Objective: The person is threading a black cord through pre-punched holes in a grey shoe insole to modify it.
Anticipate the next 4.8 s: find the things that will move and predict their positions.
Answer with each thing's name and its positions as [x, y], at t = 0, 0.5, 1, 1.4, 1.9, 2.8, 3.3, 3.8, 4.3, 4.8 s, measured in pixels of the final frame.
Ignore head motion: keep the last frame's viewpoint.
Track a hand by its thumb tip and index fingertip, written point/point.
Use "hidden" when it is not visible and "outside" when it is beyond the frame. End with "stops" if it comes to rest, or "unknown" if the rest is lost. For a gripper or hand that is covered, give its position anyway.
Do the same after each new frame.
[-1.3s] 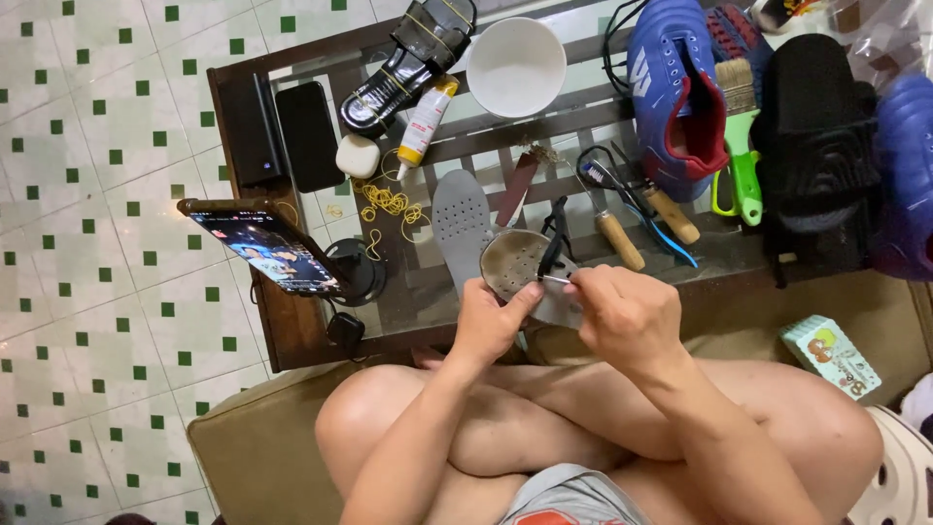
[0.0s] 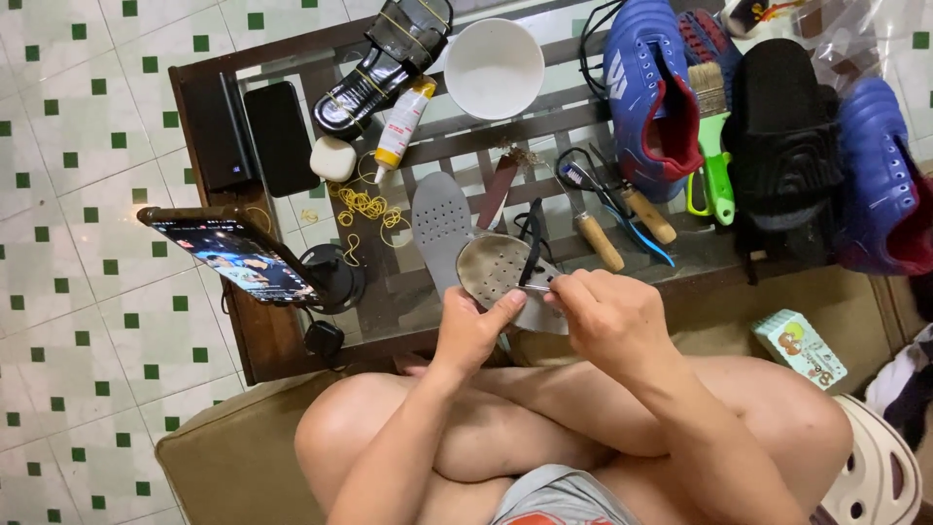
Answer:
metal tweezers: [542, 289] [554, 279] [544, 282] [537, 286] [543, 286] [543, 277] [530, 282] [541, 285] [547, 270] [535, 283]
right hand: [555, 287]/[556, 291] [565, 281]/[564, 285] [561, 283]/[563, 283] [553, 288]/[558, 287] [560, 280]/[556, 288] [558, 283]/[560, 280] [544, 287]/[546, 284] [552, 284]/[554, 288] [564, 276]/[564, 271] [550, 286]/[555, 283]

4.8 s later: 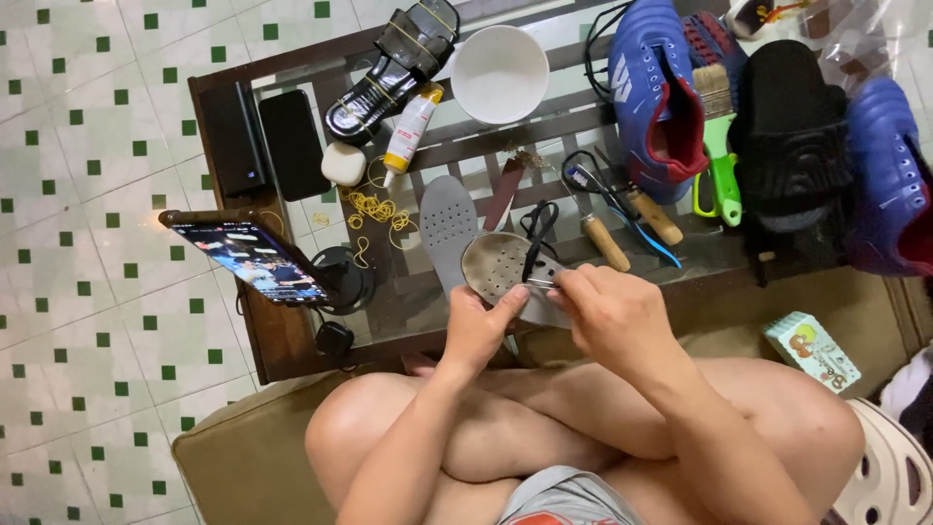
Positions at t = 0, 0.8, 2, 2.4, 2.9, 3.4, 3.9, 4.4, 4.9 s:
metal tweezers: [542, 284] [559, 281] [562, 286] [567, 279] [549, 287] [552, 289] [561, 286] [572, 279] [541, 284]
left hand: [524, 288]/[518, 299] [531, 297]/[527, 293] [539, 297]/[537, 295] [537, 297]/[532, 295] [531, 290]/[525, 305] [534, 297]/[530, 301] [537, 298]/[535, 294] [528, 290]/[520, 277] [523, 289]/[519, 289]
right hand: [557, 288]/[561, 285] [578, 276]/[574, 284] [580, 279]/[573, 290] [582, 274]/[578, 282] [566, 292]/[568, 286] [565, 287]/[565, 292] [591, 279]/[572, 289] [590, 280]/[593, 283] [558, 288]/[558, 283]

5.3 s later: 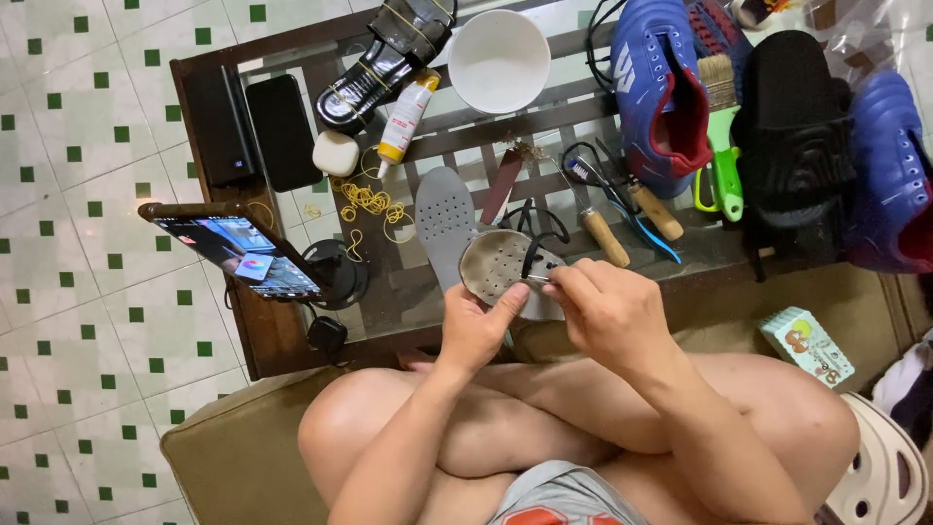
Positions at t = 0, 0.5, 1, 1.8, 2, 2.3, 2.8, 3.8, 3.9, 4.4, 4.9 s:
grey perforated insole: [516, 274] [523, 281] [528, 284] [519, 277] [519, 280] [521, 281] [527, 281] [528, 302] [531, 303] [520, 274] [508, 264]
metal tweezers: [541, 279] [551, 283] [559, 278] [547, 283] [544, 286] [544, 286] [556, 279] [605, 238] [596, 261] [581, 278] [571, 280]
left hand: [528, 289]/[522, 278] [536, 292]/[530, 286] [538, 295]/[536, 284] [527, 293]/[519, 283] [526, 296]/[520, 285] [530, 295]/[524, 284] [531, 291]/[528, 283] [506, 287]/[526, 271] [518, 295]/[530, 280] [485, 266]/[489, 261] [526, 285]/[521, 283]
right hand: [552, 284]/[554, 281] [572, 277]/[562, 285] [578, 273]/[571, 281] [561, 286]/[565, 286] [557, 286]/[560, 286] [567, 287]/[561, 289] [584, 271]/[564, 282] [610, 270]/[596, 247] [602, 275]/[582, 255] [570, 295]/[560, 242] [564, 304]/[569, 254]

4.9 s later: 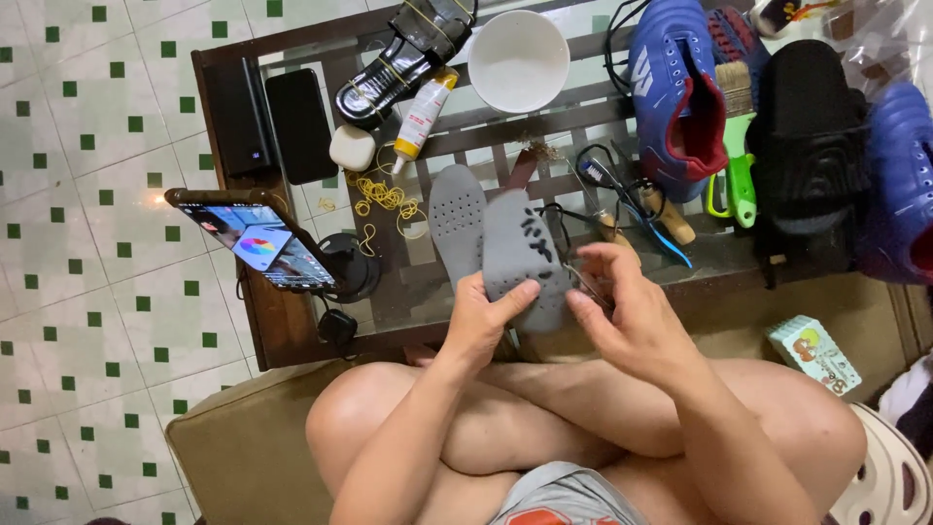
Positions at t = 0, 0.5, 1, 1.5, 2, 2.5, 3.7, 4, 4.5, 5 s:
grey perforated insole: [520, 262] [502, 258] [500, 252] [501, 258] [506, 264] stops
black cord: [542, 236] [528, 232] [527, 230] [527, 233] [524, 235] [523, 231] [531, 240] stops
metal tweezers: [583, 280] [551, 285] [551, 273] [544, 271] [547, 269] [545, 266] [549, 281] stops
left hand: [538, 284]/[533, 282] [523, 271]/[521, 279] [531, 277]/[529, 280] [525, 276]/[528, 280] [527, 271]/[527, 287] [526, 273]/[528, 276] [536, 276]/[536, 286] [537, 280]/[535, 296] [534, 272]/[535, 288] [534, 281]/[535, 300]
right hand: [576, 304]/[582, 254] [560, 297]/[557, 283] [557, 287]/[558, 268] [553, 280]/[559, 262] [557, 278]/[559, 267] [562, 277]/[561, 260] [556, 283]/[558, 278] [556, 290]/[562, 292] [558, 290]/[560, 287] [559, 283]/[561, 288]

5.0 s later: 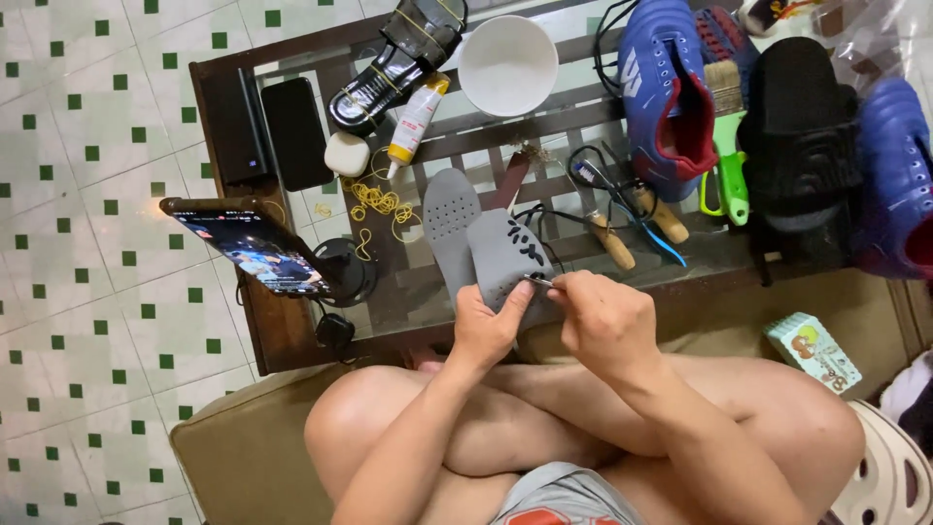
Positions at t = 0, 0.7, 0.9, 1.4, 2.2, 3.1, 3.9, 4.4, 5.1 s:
left hand: [532, 283]/[534, 302] [529, 280]/[532, 293] [533, 282]/[534, 295] [532, 281]/[531, 298] [530, 286]/[530, 294] [530, 280]/[533, 285] [533, 287]/[533, 291] [529, 275]/[528, 283] [531, 286]/[532, 293]
right hand: [557, 285]/[559, 289] [554, 285]/[556, 277] [555, 284]/[555, 281] [565, 283]/[564, 277] [567, 288]/[564, 288] [560, 286]/[559, 278] [575, 291]/[560, 285] stops

